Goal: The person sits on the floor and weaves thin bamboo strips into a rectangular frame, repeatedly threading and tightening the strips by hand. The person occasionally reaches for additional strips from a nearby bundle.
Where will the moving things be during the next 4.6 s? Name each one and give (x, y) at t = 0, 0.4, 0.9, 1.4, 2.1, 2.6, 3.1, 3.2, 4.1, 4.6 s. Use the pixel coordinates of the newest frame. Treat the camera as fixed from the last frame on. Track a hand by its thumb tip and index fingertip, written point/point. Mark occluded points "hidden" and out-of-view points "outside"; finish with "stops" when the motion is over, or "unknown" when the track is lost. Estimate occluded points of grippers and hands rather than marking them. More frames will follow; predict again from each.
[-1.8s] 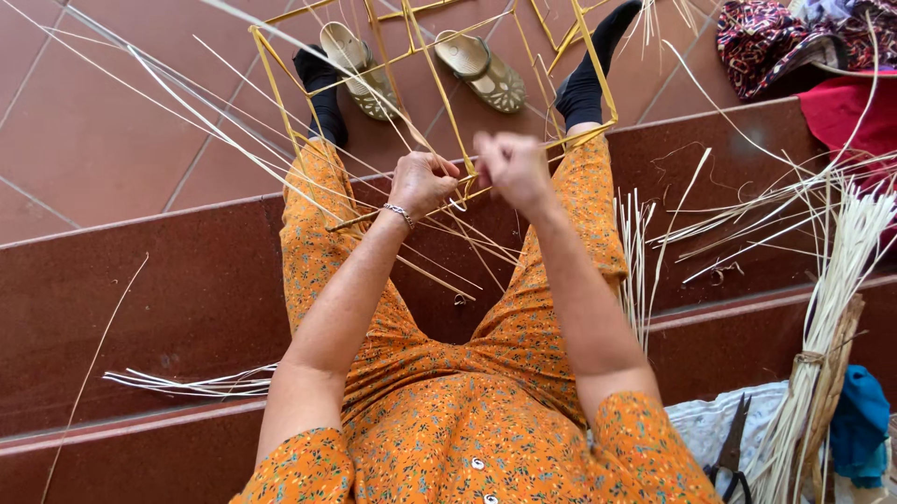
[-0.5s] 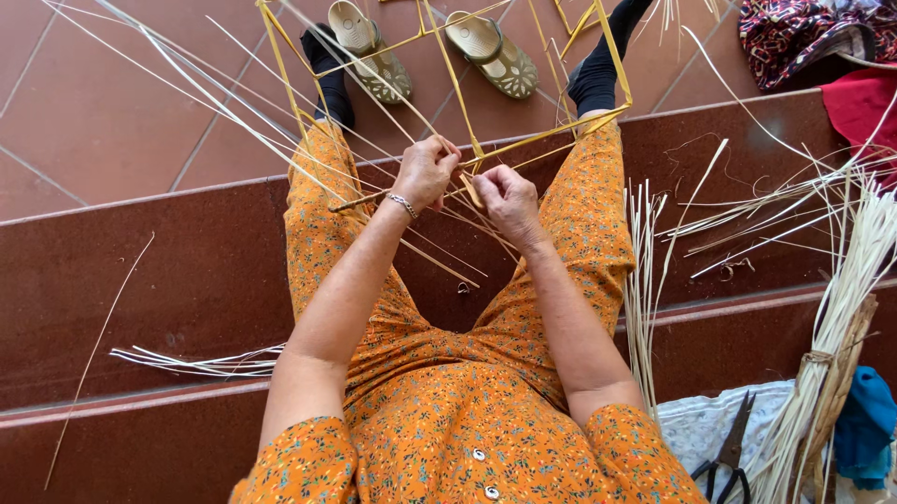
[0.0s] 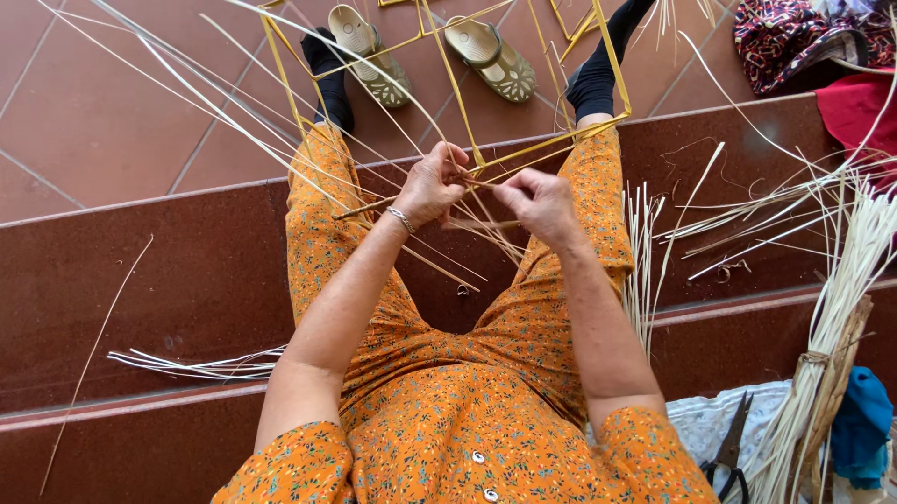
yellow rectangular wire frame: (448, 81) (447, 80) (443, 86) (444, 87) (444, 75) (443, 73) (439, 73) (441, 74) (443, 64) (442, 61)
flat brown binding strip: (484, 186) (477, 153) (465, 127) (481, 187) (499, 179) (497, 143) (523, 110) (480, 169) (573, 138) (578, 78)
left hand: (460, 184)/(458, 160) (468, 176)/(460, 158) (464, 176)/(468, 170) (466, 187)/(472, 183) (473, 172)/(462, 155) (474, 172)/(468, 157) (472, 172)/(471, 176) (469, 173)/(470, 182) (477, 159)/(477, 142) (476, 154)/(478, 136)
right hand: (494, 191)/(498, 193) (483, 126)/(502, 119) (466, 88)/(476, 86) (507, 179)/(496, 175) (520, 181)/(519, 195) (459, 53)/(450, 69) (490, 115)/(489, 138) (484, 163)/(485, 169) (520, 136)/(537, 137) (496, 109)/(515, 97)

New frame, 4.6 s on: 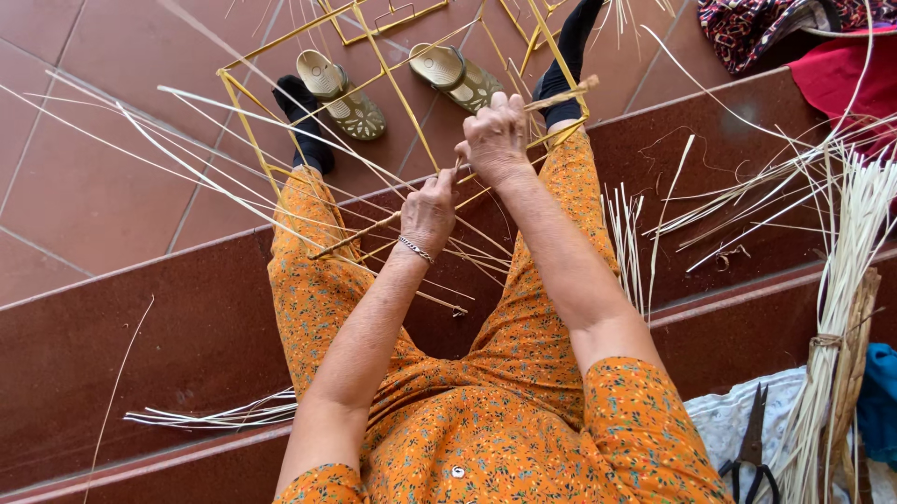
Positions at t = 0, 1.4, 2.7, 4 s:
yellow rectangular wire frame: (401, 109) (399, 115) (399, 117) (418, 121)
flat brown binding strip: (530, 108) (533, 111) (581, 242) (581, 242)
thin pale bamboo strip: hidden hidden (651, 260) (674, 287)
left hand: (449, 190)/(447, 172) (454, 195)/(458, 184) (466, 186)/(470, 179) (578, 278)/(584, 275)
right hand: (460, 145)/(475, 132) (479, 142)/(485, 133) (647, 279)/(649, 280) (653, 295)/(661, 293)

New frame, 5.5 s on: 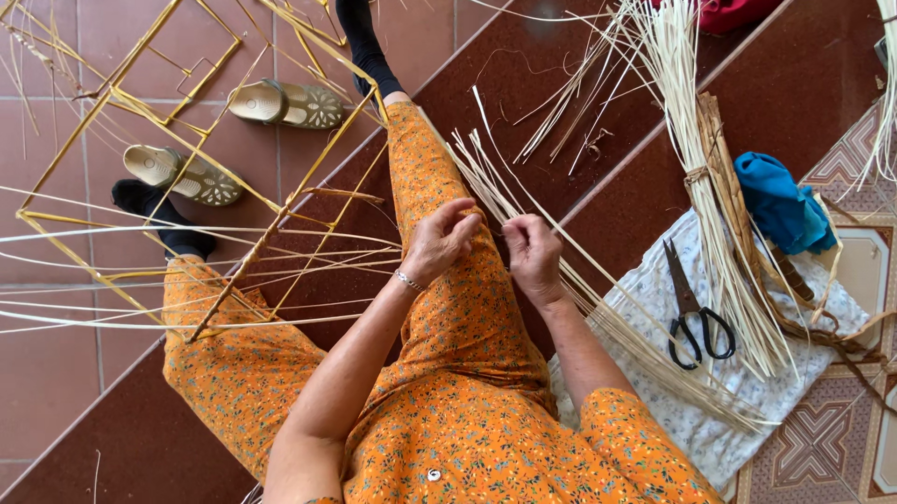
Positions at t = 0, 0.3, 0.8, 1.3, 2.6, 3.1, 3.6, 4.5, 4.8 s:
thin pale bamboo strip: (507, 217) (468, 224) (392, 206) (308, 265) (269, 312) (340, 279) (316, 288) (355, 267) (388, 219)
left hand: (471, 219)/(473, 211) (416, 179)/(424, 181) (257, 152)/(276, 149) (251, 258)/(266, 249) (186, 343)/(189, 335) (215, 336)/(207, 331) (262, 320)/(256, 318) (299, 296)/(303, 301) (126, 396)/(133, 398)
right hand: (507, 226)/(510, 223) (494, 244)/(492, 235) (492, 263)/(483, 251) (407, 271)/(403, 263) (381, 251)/(373, 246) (350, 271)/(347, 266) (327, 300)/(320, 292) (347, 274)/(349, 280) (375, 223)/(377, 236)

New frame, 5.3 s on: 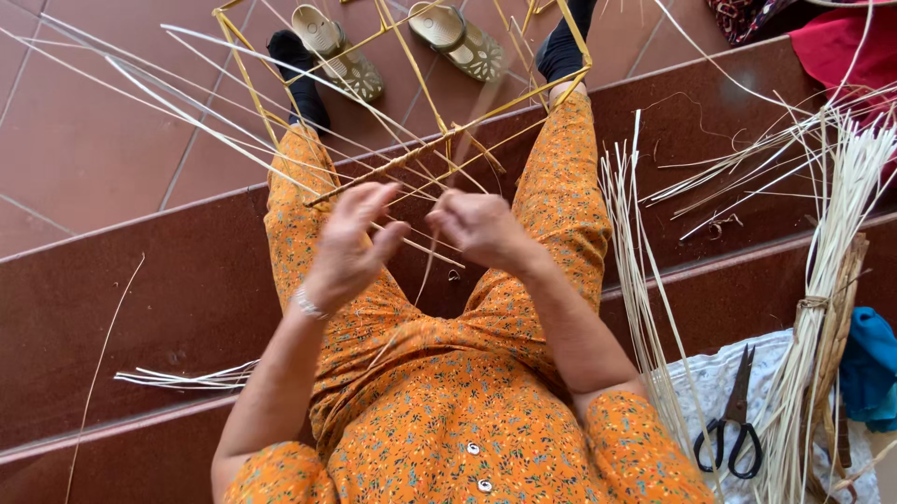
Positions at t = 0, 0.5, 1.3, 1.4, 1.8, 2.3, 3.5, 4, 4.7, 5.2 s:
flat brown binding strip: (482, 150) (482, 150) (482, 150) (482, 150) (477, 142) (509, 98) (468, 135) (466, 149) (457, 155) (473, 154)
thin pale bamboo strip: (451, 182) (391, 150) (409, 45) (410, 50) (415, 58) (421, 43) (423, 58) (422, 57) (377, 53) (414, 43)
left hand: (391, 227)/(385, 193) (324, 133)/(329, 129) (426, 45)/(422, 52) (442, 64)/(435, 69) (451, 98)/(450, 106) (459, 101)/(451, 101) (461, 125)/(462, 125) (456, 131)/(459, 121) (463, 118)/(464, 127) (459, 116)/(466, 121)
right hand: (438, 215)/(444, 216) (479, 158)/(479, 152) (482, 162)/(480, 161) (484, 162)/(481, 160) (491, 153)/(495, 150) (506, 36)/(490, 52) (472, 139)/(469, 134) (463, 155)/(465, 150) (460, 159)/(462, 160) (480, 157)/(482, 168)

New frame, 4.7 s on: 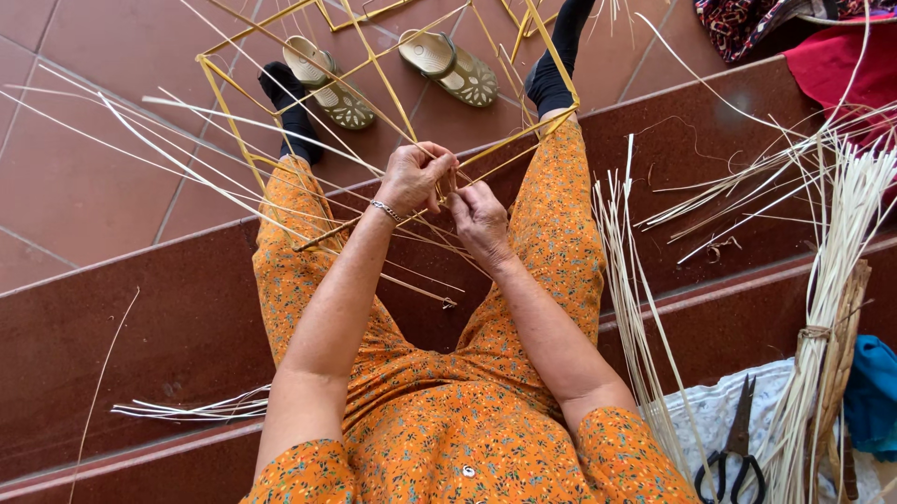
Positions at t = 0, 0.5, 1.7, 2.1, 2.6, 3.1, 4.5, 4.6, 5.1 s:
flat brown binding strip: (448, 190) (464, 190) (466, 188) (527, 139) (471, 191) (476, 187) (489, 219) stops
thin pale bamboo strip: (364, 101) (400, 88) (435, 95) (419, 90) (424, 80) (315, 99) hidden hidden hidden
thin pale bamboo strip: hidden hidden hidden hidden hidden hidden (620, 268) (576, 253) (270, 212)
left hand: (452, 158)/(453, 166) (448, 155)/(456, 158) (457, 187)/(458, 181) (465, 183)/(459, 154) (463, 183)/(463, 177) (459, 174)/(460, 166) (515, 197)/(518, 188) (543, 229)/(547, 224) (96, 105)/(123, 82)
right hand: (451, 196)/(453, 197) (470, 194)/(473, 204) (474, 198)/(481, 183) (474, 136)/(482, 134) (478, 175)/(487, 175) (491, 205)/(502, 207) (622, 274)/(623, 273) (584, 263)/(584, 257) (527, 291)/(518, 276)

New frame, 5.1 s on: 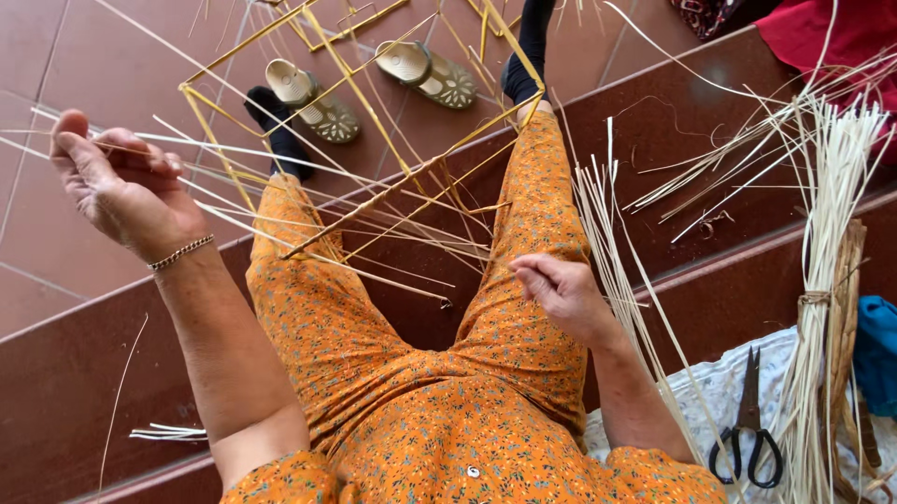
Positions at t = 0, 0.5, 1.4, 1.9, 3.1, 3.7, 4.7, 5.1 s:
flat brown binding strip: (476, 209) (476, 209) (453, 172) (454, 163) (449, 178) (447, 188) (467, 153) (463, 164)
thin pale bamboo strip: (259, 217) (270, 149) (412, 92) (398, 94) (411, 96) (389, 118) (416, 90) (398, 95)
left hand: (88, 127)/(111, 105) (284, 155)/(296, 146) (425, 112)/(426, 102) (430, 136)/(427, 137) (446, 161)/(441, 161) (437, 152)/(433, 140) (450, 168)/(450, 160) (454, 169)/(447, 149)
right hand: (515, 272)/(505, 259) (471, 179)/(461, 175) (464, 181)/(460, 174) (463, 157)/(463, 156) (440, 190)/(455, 171) (449, 187)/(451, 184) (460, 116)/(471, 110) (462, 160)/(471, 158)

